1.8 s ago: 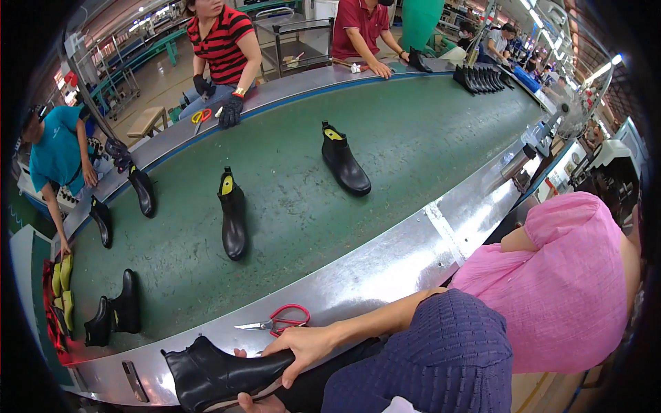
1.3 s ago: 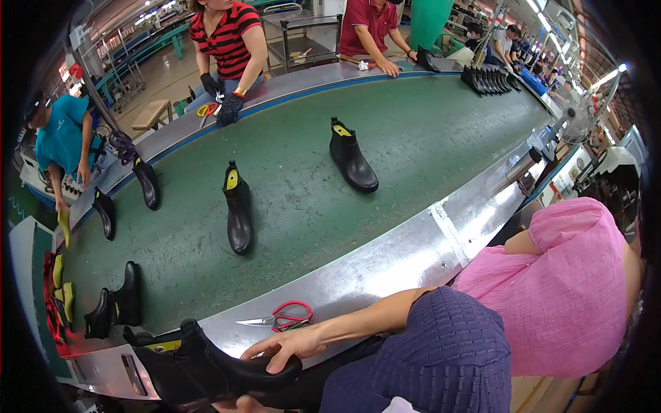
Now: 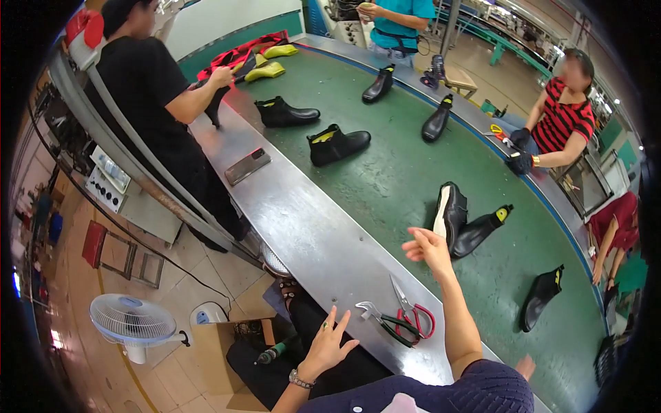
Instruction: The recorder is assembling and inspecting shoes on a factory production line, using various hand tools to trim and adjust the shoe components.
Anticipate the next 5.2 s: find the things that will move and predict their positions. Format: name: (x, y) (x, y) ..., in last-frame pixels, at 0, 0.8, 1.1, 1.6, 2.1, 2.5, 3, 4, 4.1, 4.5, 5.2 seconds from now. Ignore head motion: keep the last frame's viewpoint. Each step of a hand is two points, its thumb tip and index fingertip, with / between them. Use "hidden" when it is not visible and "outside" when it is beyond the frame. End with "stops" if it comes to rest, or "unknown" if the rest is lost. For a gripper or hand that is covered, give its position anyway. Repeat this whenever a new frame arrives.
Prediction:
black ankle boot with white underside: (338, 146) (344, 160) (329, 250) (306, 356) (265, 396) (275, 390) (278, 385) stops
green-handled lasting pliers: (387, 322) (387, 322) (387, 322) (387, 322) (389, 308) (319, 355) (280, 363) (275, 355) (272, 356) (237, 348) (229, 356)
left hand: (358, 342)/(348, 312) (324, 354)/(312, 327) (320, 350)/(288, 309) (324, 389)/(286, 344) (242, 400)/(251, 389) (263, 384)/(262, 367) (245, 359)/(237, 349) (250, 359)/(244, 348) (247, 357)/(243, 345) (247, 354)/(242, 343) (248, 361)/(241, 344)
right hand: (417, 232)/(408, 231) (344, 151)/(349, 150) (335, 194)/(353, 209) (318, 309)/(310, 303) (386, 320)/(387, 299) (313, 374)/(301, 346) (270, 375)/(264, 348) (288, 367)/(268, 347) (288, 367)/(267, 349) (262, 361)/(228, 341) (258, 370)/(218, 349)

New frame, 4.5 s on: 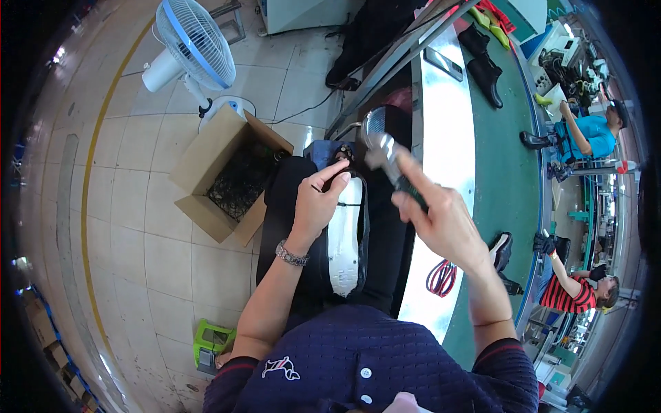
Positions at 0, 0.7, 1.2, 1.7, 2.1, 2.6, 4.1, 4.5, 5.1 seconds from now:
black ankle boot with white underside: (346, 232) (344, 235) (343, 234) (332, 239) (335, 231) (345, 233) (372, 235) (391, 173) (388, 182)
green-handled lasting pliers: (393, 167) (392, 166) (446, 206) (433, 230) (433, 230) (433, 230) (433, 230) (438, 214) (432, 195)
red-handled scissors: (442, 275) (442, 275) (442, 275) (443, 269) (437, 259) (387, 265) (449, 275) (447, 284) (447, 284)
left hand: (347, 177)/(347, 163) (341, 184)/(346, 163) (354, 167)/(363, 162) (333, 156)/(342, 180) (320, 201)/(314, 174) (324, 211)/(325, 210) (375, 221)/(383, 202) (403, 159)/(402, 145) (394, 197)/(395, 149)
right hand: (399, 201)/(394, 152) (379, 205)/(389, 149) (433, 218)/(456, 199) (432, 283)/(446, 280) (422, 283)/(424, 265) (399, 269)/(370, 293) (438, 276)/(450, 270) (425, 223)/(440, 214) (423, 196)/(420, 163)

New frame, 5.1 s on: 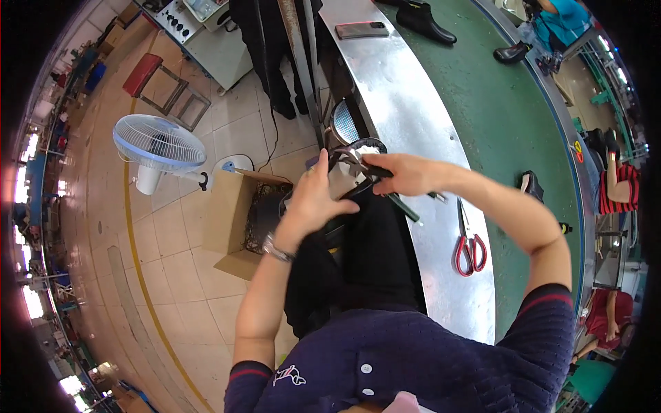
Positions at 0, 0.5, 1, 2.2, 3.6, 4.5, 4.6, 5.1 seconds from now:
black ankle boot with white underside: (336, 184) (340, 187) (337, 182) (340, 177) (335, 188) (336, 186) (332, 188) (327, 206)
green-handled lasting pliers: (376, 176) (365, 181) (359, 159) (353, 156) (336, 179) (311, 189) (306, 184) (355, 174)
left hand: (349, 194)/(327, 150) (351, 207)/(334, 167) (348, 201)/(336, 171) (356, 198)/(339, 170) (330, 208)/(323, 183) (317, 221)/(299, 189) (316, 222)/(296, 190) (321, 242)/(278, 198)
right hand: (371, 181)/(356, 149) (379, 203)/(369, 168) (371, 175)/(359, 141) (368, 173)/(355, 140) (364, 193)/(340, 154) (336, 207)/(322, 166) (331, 207)/(314, 165) (374, 188)/(362, 158)

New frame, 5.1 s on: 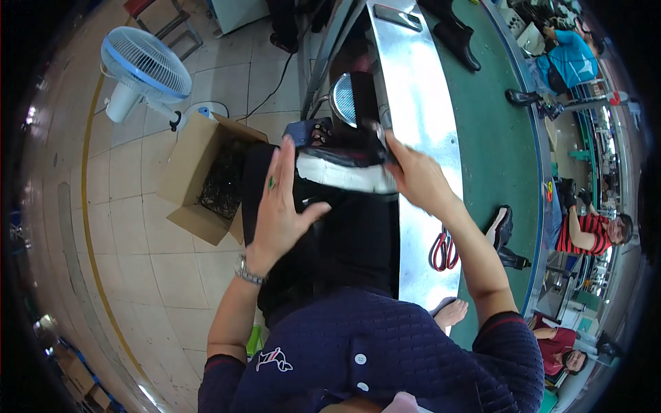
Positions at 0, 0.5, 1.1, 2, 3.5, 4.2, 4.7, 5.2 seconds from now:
black ankle boot with white underside: (344, 168) (300, 209) (311, 205) (307, 211) (316, 203) stops
green-handled lasting pliers: (383, 145) (323, 227) (315, 238) (298, 166) (324, 237) (298, 222) (285, 247) (300, 242)
left hand: (323, 206)/(293, 146) (277, 222)/(275, 217) (293, 237)/(289, 211) (301, 205)/(295, 178) (281, 221)/(299, 199) (307, 233)/(292, 196) (307, 241)/(302, 207) (298, 253)/(303, 212)
right hand: (392, 164)/(389, 131) (338, 249)/(320, 210) (343, 255)/(304, 224) (336, 185)/(297, 150) (358, 243)/(301, 244) (329, 234)/(284, 204) (324, 252)/(277, 227) (344, 241)/(293, 224)

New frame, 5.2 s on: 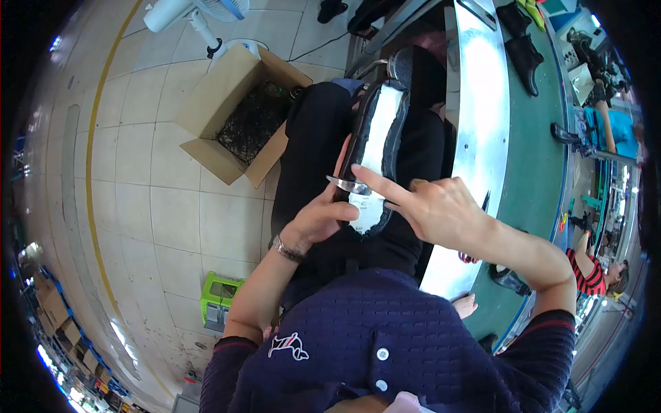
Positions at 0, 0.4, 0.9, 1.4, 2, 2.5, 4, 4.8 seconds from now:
black ankle boot with white underside: (376, 155) (371, 157) (372, 155) (371, 162) (372, 157) (398, 146) (499, 182) (530, 231)
green-handled lasting pliers: (362, 190) (391, 194) (342, 209) (345, 257) (387, 165) (476, 201) hidden (459, 197)
left hand: (351, 204)/(357, 161) (329, 177)/(360, 168) (368, 215)/(350, 160) (376, 234)/(346, 162) (376, 213)/(350, 143) (409, 203)/(388, 115) (498, 187)/(478, 127) (418, 199)/(424, 187)
right hand: (408, 201)/(364, 166) (423, 193)/(367, 197) (393, 205)/(334, 185) (390, 249)/(335, 243) (402, 192)/(388, 138) (461, 213)/(482, 195) (497, 220)/(490, 214) (454, 205)/(470, 198)

